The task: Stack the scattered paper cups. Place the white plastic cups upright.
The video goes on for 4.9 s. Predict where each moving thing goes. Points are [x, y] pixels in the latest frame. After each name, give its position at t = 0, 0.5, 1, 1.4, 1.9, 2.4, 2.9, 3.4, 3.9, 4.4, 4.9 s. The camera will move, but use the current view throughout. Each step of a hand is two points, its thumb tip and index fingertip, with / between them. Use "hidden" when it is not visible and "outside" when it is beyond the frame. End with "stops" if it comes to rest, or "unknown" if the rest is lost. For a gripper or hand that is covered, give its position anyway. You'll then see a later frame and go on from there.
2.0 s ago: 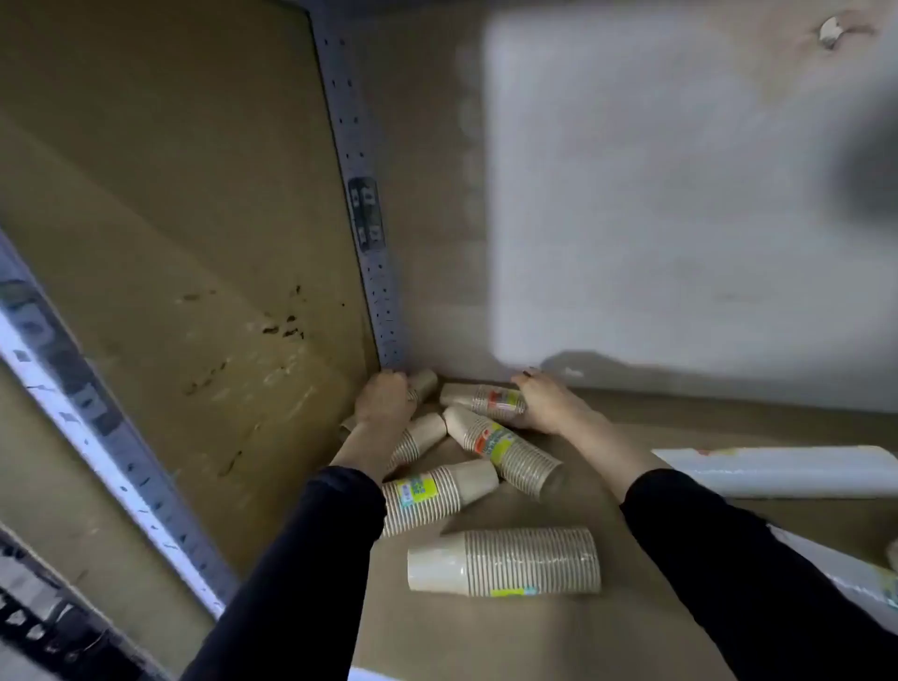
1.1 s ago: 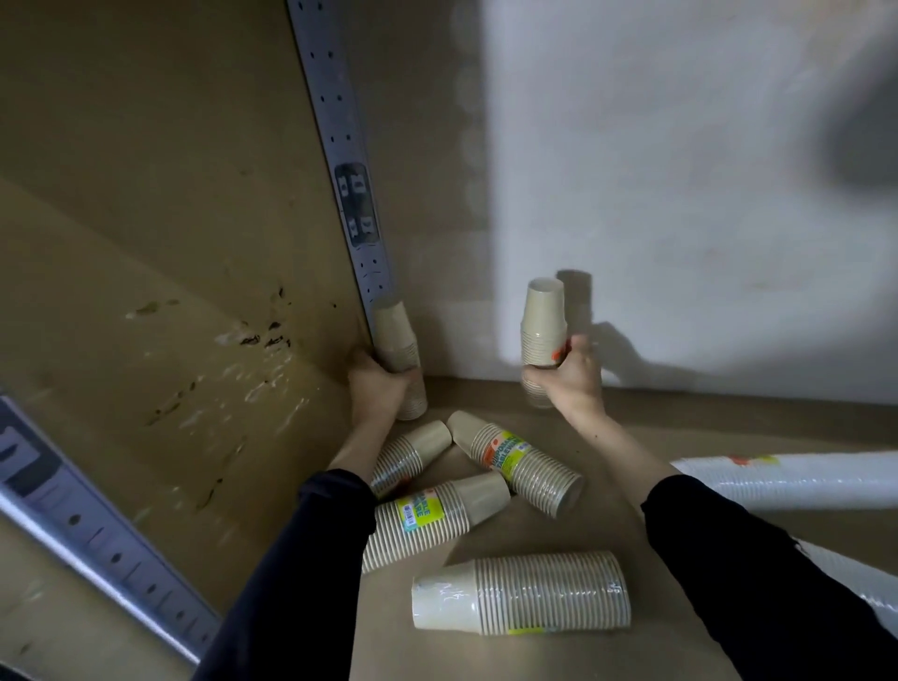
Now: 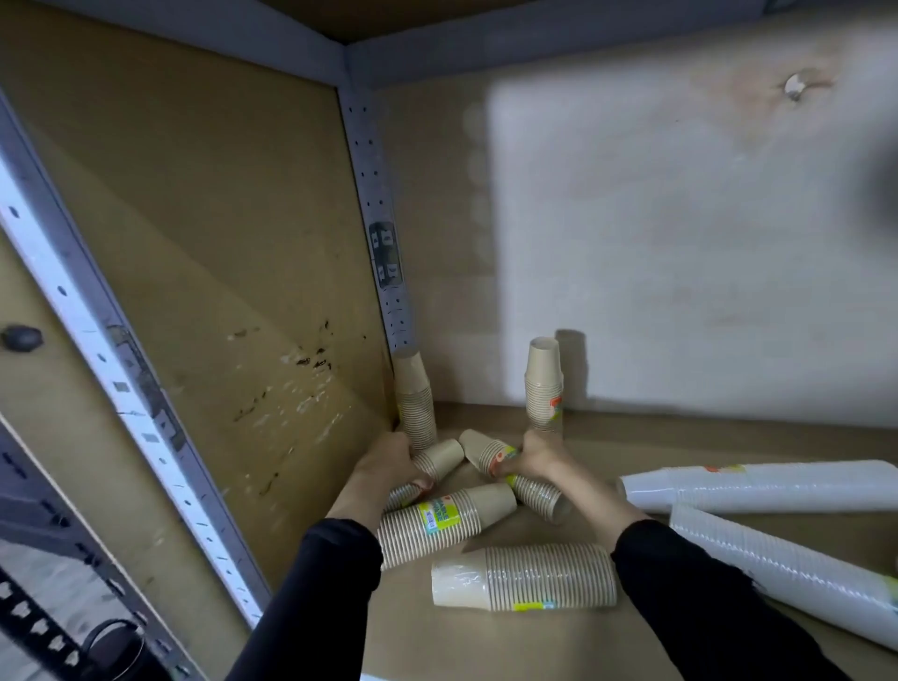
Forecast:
stack of brown paper cups: [424, 473] [391, 424] [380, 444] [374, 431] stops
stack of brown paper cups: [512, 473] [504, 412] [509, 430] [510, 430] [506, 419] stops
stack of brown paper cups: [443, 522] [443, 522] [443, 522] [443, 522] [455, 503] [440, 488] [379, 514] [392, 528] [386, 510] stops
stack of brown paper cups: [525, 579] [525, 579] [525, 579] [525, 579] [520, 577] [529, 560] [555, 502] [565, 530] [558, 513] stops
left hand: [431, 483]/[411, 457] [409, 430]/[379, 410] [402, 446]/[361, 427] [371, 482]/[345, 455] [463, 523]/[440, 473] [442, 504]/[422, 469] [396, 522]/[347, 501] [412, 544]/[361, 512] [410, 599]/[370, 571] [535, 641]/[512, 604] [789, 633]/[760, 583]
right hand: [488, 468]/[521, 454] [488, 418]/[518, 404] [493, 451]/[527, 430] [507, 487]/[513, 478] [494, 596]/[488, 537] [503, 576]/[501, 508] [532, 508]/[569, 470] [542, 540]/[584, 510] [590, 580]/[612, 545] [652, 584]/[669, 559] outside

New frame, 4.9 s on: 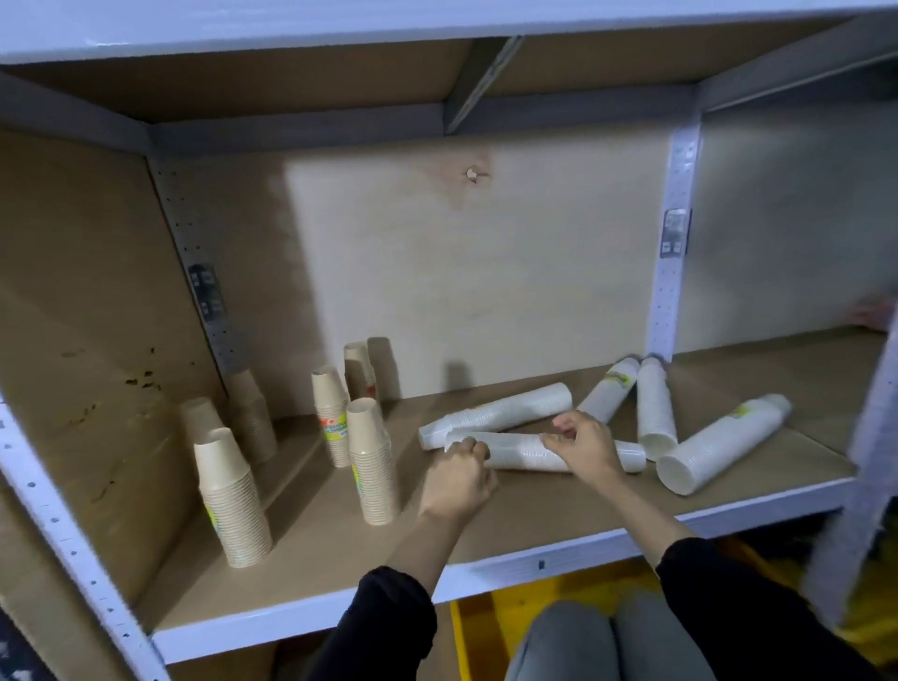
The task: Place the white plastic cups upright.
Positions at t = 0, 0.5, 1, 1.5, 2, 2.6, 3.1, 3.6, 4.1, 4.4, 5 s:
sleeve of white plastic cups: [497, 414] [497, 414] [501, 404] [497, 390] [497, 333] [483, 340] [487, 339] [491, 337] stops
sleeve of white plastic cups: [540, 452] [540, 452] [540, 452] [540, 452] [540, 452] [540, 452] [540, 452] [540, 452] [540, 452] [554, 460] [535, 398]
sleeve of white plastic cups: [608, 393] [608, 393] [598, 394] [591, 389] [593, 334] [560, 339] stops
sleeve of white plastic cups: [654, 407] [654, 407] [654, 407] [654, 407] [654, 407] [654, 407] [654, 407] [654, 407] [645, 410] [645, 415] [655, 361]
left hand: [488, 465]/[480, 450] [449, 402]/[448, 388] [477, 378]/[477, 367] [447, 386]/[430, 374] [493, 282]/[466, 289] [480, 273]/[464, 271] [488, 273]/[470, 269] [486, 279]/[472, 258] [565, 425]/[560, 410] [573, 451]/[567, 439] [561, 387]/[544, 378]
right hand: [544, 435]/[555, 424] [584, 393]/[608, 392] [573, 395]/[606, 410] [573, 394]/[599, 404] [568, 382]/[588, 373] [545, 391]/[571, 372] [545, 389]/[569, 373] [595, 380]/[611, 368] [631, 395]/[655, 391] [621, 409]/[643, 411] [639, 374]/[649, 374]

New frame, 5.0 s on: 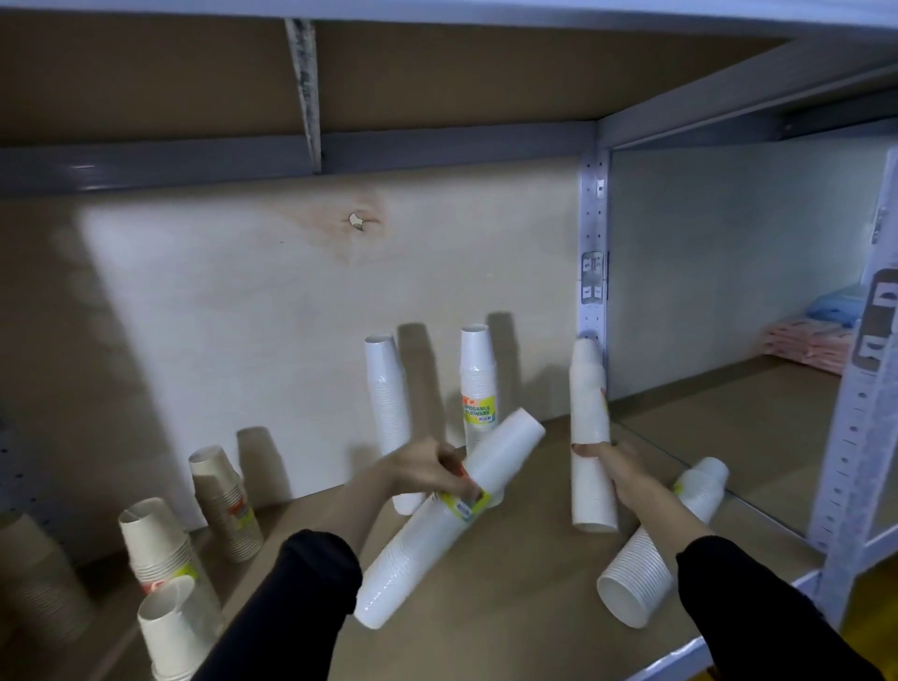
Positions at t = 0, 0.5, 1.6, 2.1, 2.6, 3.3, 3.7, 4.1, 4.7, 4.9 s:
sleeve of white plastic cups: [449, 517] [397, 470] [376, 488] [373, 496] [378, 489] stops
sleeve of white plastic cups: [664, 541] [664, 541] [664, 541] [664, 541] [664, 541] [636, 531] [632, 529] [671, 471] [666, 447] [665, 447]
left hand: [481, 498]/[459, 489] [403, 454]/[398, 428] [377, 475]/[370, 447] [370, 504]/[349, 475] [406, 570]/[389, 568] [541, 567]/[523, 528] [548, 568]/[527, 539] stops
right hand: [574, 457]/[586, 452] [570, 466]/[609, 439] [566, 468]/[594, 442] [582, 480]/[613, 469] [604, 504]/[636, 485] [612, 504]/[644, 519] [612, 500]/[642, 513] [643, 480]/[673, 476] [641, 488]/[679, 464] [639, 488]/[677, 468]

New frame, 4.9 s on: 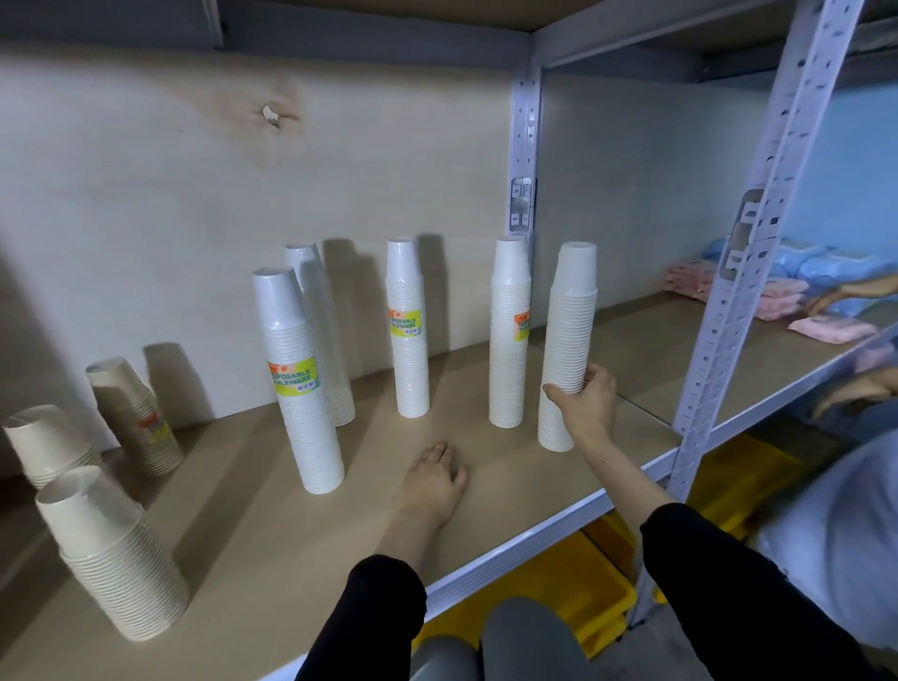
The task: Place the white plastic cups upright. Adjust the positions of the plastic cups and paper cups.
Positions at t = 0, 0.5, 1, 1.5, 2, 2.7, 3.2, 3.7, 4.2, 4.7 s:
sleeve of white plastic cups: [323, 334] [323, 334] [323, 334] [323, 334] [325, 333] [329, 332] [334, 335] [325, 334] [345, 329] [347, 330]
sleeve of white plastic cups: [567, 347] [567, 350] [567, 350] [568, 352] [564, 356] [560, 360] [557, 363] [552, 361] [553, 363] [563, 360]
left hand: [462, 463]/[448, 439] [458, 462]/[446, 434] [417, 317]/[416, 292] [340, 227]/[335, 198] [315, 246]/[310, 237] [288, 258]/[297, 251] [331, 248]/[316, 251] [299, 258]/[305, 249] [320, 244]/[322, 250] [325, 254]/[323, 253]
right hand: [545, 388]/[578, 371] [556, 378]/[591, 363] [595, 237]/[627, 219] [565, 234]/[579, 219] [557, 246]/[565, 246] [563, 259]/[557, 246] [540, 258]/[547, 251] [559, 261]/[546, 249] [540, 258]/[545, 249] [562, 258]/[556, 244]

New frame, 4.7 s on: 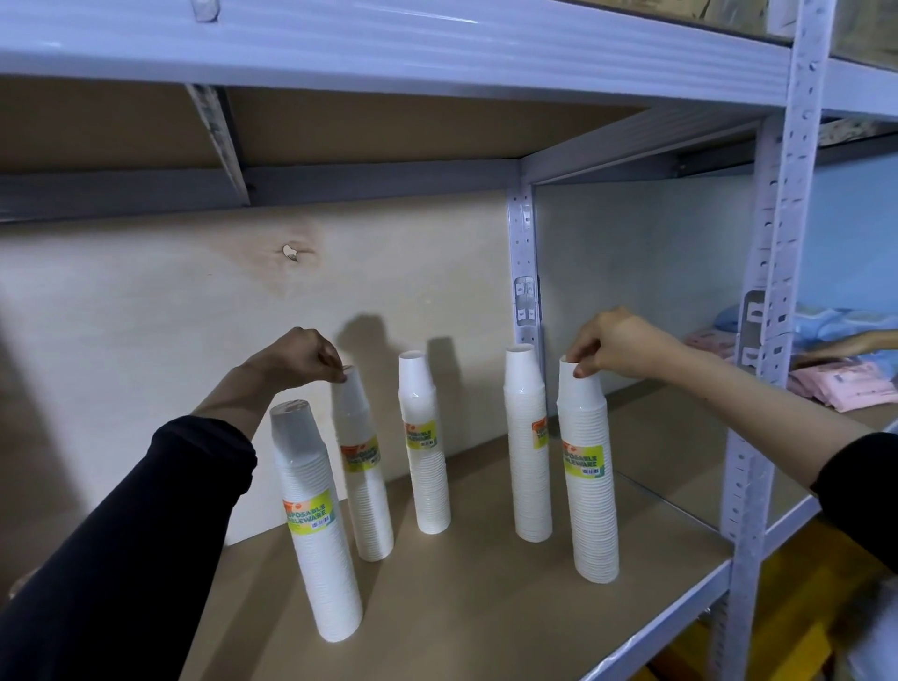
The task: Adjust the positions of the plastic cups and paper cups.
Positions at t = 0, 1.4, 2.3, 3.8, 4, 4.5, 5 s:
sleeve of white plastic cups: [362, 463] [348, 475] stops
sleeve of white plastic cups: [528, 444] [530, 445] [530, 449] [519, 443] [514, 475] stops
left hand: [339, 377]/[337, 375] [519, 340]/[518, 332] [531, 353]/[522, 347] [503, 352]/[505, 339] [488, 346]/[490, 332] [444, 401]/[445, 391] [381, 481]/[385, 461]
right hand: [573, 369]/[565, 354] [566, 362]/[560, 358] [484, 554]/[485, 554] [486, 589]/[493, 610] [481, 563]/[481, 559] [450, 574]/[455, 566] [405, 600]/[410, 611]

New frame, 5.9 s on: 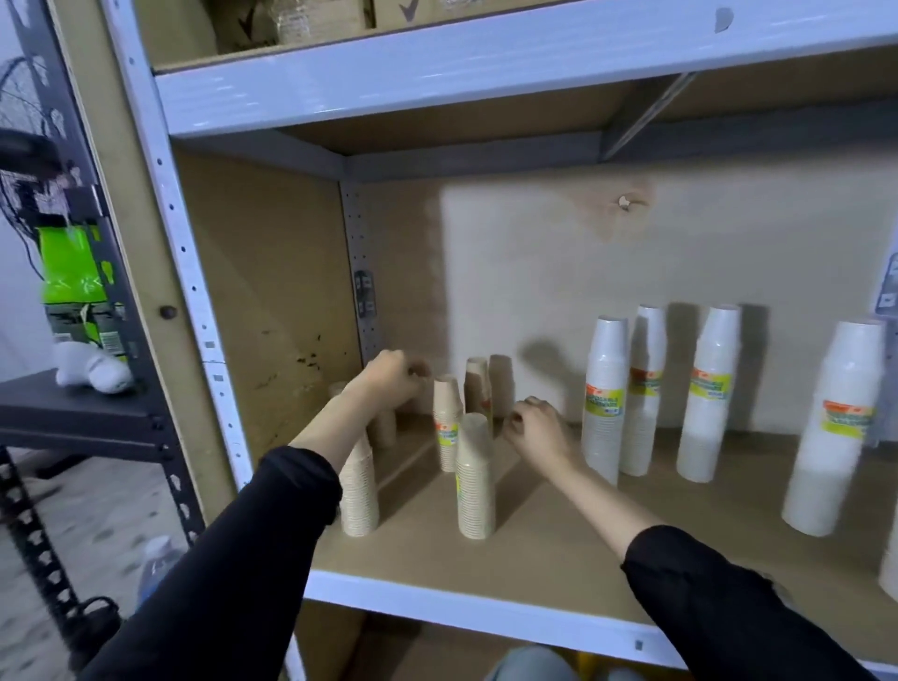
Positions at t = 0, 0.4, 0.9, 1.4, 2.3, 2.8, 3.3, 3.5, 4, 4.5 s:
stack of brown paper cups: [384, 425] [384, 425] [384, 425] [384, 425] [384, 425] [384, 425] [382, 410] [376, 411] stops
stack of brown paper cups: [338, 392] [338, 392] [338, 392] [338, 392] [343, 423] [347, 429] [347, 432] [341, 432] [345, 430] [346, 426]
stack of brown paper cups: [358, 484] [356, 480] [366, 477] [374, 482] stops
left hand: [421, 377]/[424, 373] [339, 422]/[345, 411] [370, 424]/[356, 421] [385, 417]/[367, 415] [341, 371]/[339, 374] [344, 393]/[345, 384] [351, 387]/[344, 386] [340, 390]/[341, 385] [344, 390]/[342, 386] [351, 373]/[352, 372]
right hand: [511, 418]/[510, 420] [462, 419]/[469, 419] [478, 427]/[469, 420] [500, 421]/[484, 415] [417, 380]/[415, 365] [391, 369]/[388, 357] [380, 360]/[377, 370] [382, 355]/[378, 369] [376, 374]/[372, 375] [379, 364]/[382, 356]

